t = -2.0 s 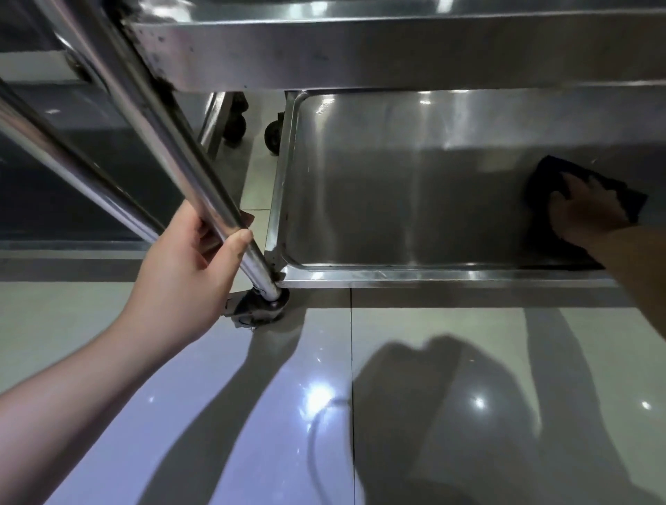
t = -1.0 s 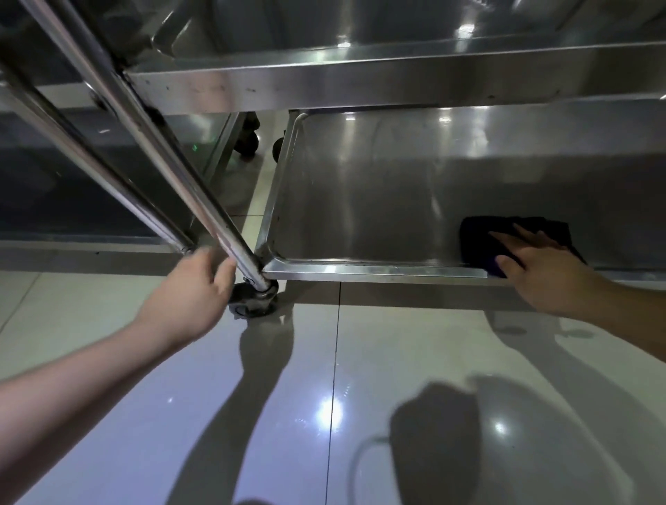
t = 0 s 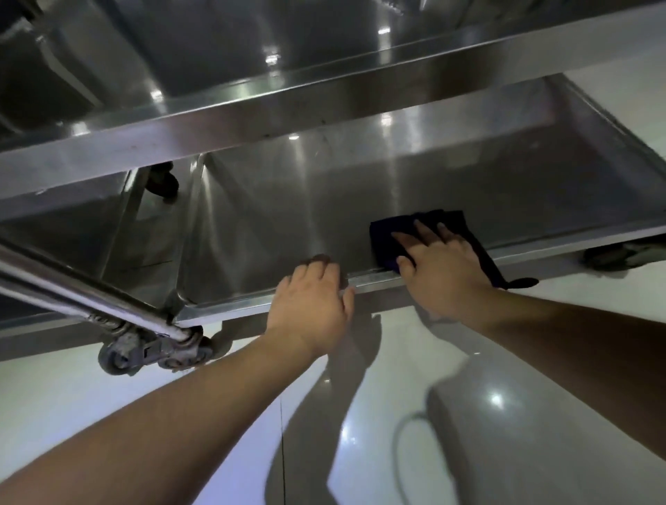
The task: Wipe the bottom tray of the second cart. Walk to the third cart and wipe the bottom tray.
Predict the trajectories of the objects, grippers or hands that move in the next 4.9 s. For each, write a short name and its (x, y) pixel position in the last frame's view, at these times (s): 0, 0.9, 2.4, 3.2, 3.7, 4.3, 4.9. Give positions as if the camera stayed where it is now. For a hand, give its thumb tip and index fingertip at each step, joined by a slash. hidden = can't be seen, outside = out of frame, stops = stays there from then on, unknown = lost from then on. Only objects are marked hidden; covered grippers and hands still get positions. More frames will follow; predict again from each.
purple towel: (420, 235) (616, 181) (604, 130) (451, 231) (483, 231) (517, 316) hidden
left hand: (349, 286)/(337, 273) (378, 260)/(355, 238) (381, 258)/(361, 235) (374, 258)/(358, 230) (379, 260)/(360, 232) (393, 298)/(384, 257) unknown
right hand: (402, 256)/(397, 230) (601, 197)/(604, 175) (583, 141)/(596, 127) (439, 258)/(429, 236) (486, 244)/(500, 236) (515, 291)/(541, 319) unknown

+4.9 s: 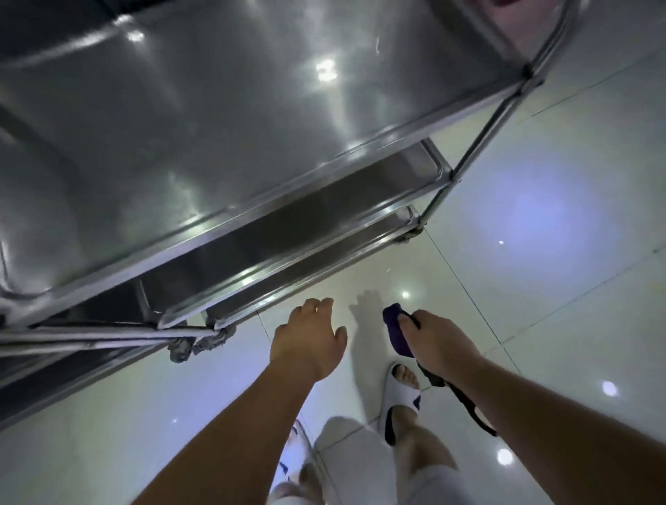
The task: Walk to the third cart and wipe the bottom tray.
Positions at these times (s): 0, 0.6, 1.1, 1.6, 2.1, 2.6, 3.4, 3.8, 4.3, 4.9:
purple towel: (408, 339) (578, 491) outside outside outside outside outside outside outside outside
left hand: (341, 322)/(328, 293) (446, 388)/(426, 314) outside outside outside outside outside outside outside outside
right hand: (404, 315)/(411, 334) (604, 412)/(578, 450) outside outside outside outside outside outside outside outside

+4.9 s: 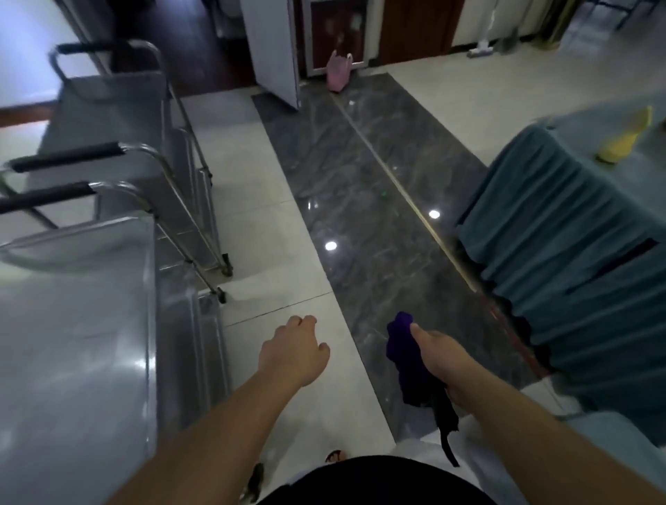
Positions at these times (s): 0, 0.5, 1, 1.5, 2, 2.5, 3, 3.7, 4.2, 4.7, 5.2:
purple towel: (415, 364) (358, 263) (301, 264) (247, 303) (252, 364) (255, 421) (230, 459) (224, 489) (172, 432) (217, 496) (204, 396)
left hand: (324, 339)/(314, 319) (283, 291)/(264, 288) (250, 334)/(228, 344) (227, 375)/(212, 395) (256, 426)/(246, 444) (264, 463)/(254, 480) (252, 488)/(248, 502) (235, 503)/outside stops
right hand: (412, 320)/(411, 340) (335, 237)/(343, 254) (270, 259)/(289, 266) (220, 315)/(237, 315) (234, 382)/(247, 376) (241, 438)/(250, 430) (226, 468)/(225, 464) (236, 496)/outside (176, 444)/(165, 438) outside (206, 406)/(195, 402)

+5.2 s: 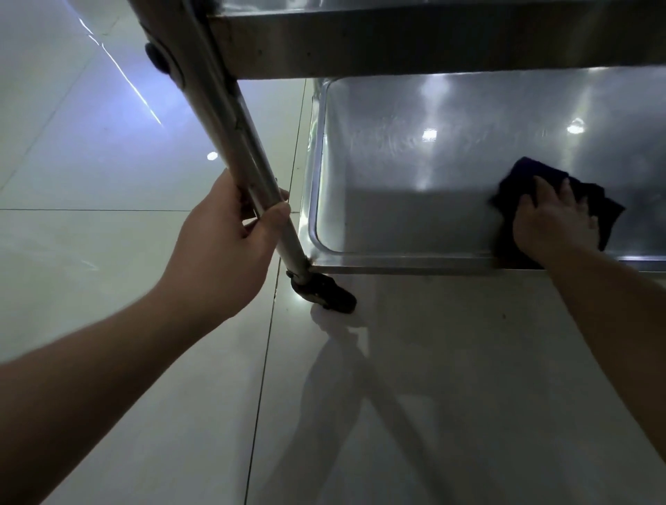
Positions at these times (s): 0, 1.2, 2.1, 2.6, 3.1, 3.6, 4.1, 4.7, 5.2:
purple towel: (554, 198) (402, 157) (568, 207) (574, 203) (564, 213) outside (566, 174) outside (665, 209)
left hand: (278, 203)/(273, 185) (273, 204)/(267, 187) (298, 271)/(260, 247) (460, 254)/(445, 238) (467, 216)/(458, 193) (496, 214)/(473, 190) (492, 216)/(473, 190) (491, 217)/(472, 192) (491, 218)/(470, 194)
right hand: (524, 200)/(537, 180) (376, 161)/(375, 150) (546, 220)/(539, 192) (547, 217)/(541, 189) (548, 235)/(528, 203) outside (552, 191)/(533, 163) outside (660, 228)/(636, 201)

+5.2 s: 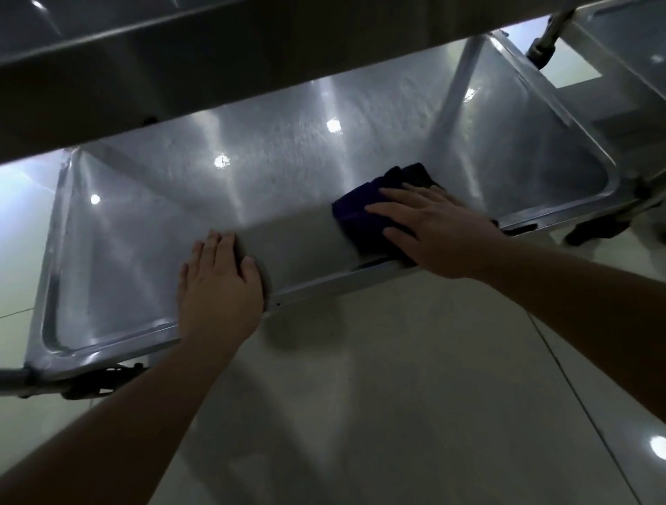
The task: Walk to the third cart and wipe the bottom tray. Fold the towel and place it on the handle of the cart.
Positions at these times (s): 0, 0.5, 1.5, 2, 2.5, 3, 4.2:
purple towel: (390, 204) (527, 169) (200, 288) (229, 327) hidden hidden hidden
left hand: (243, 258)/(226, 235) (245, 258)/(227, 232) (124, 320)/(124, 285) (95, 344)/(105, 297) unknown
right hand: (386, 226)/(371, 200) (502, 185)/(513, 174) (191, 348)/(169, 278) (253, 343)/(230, 325) unknown

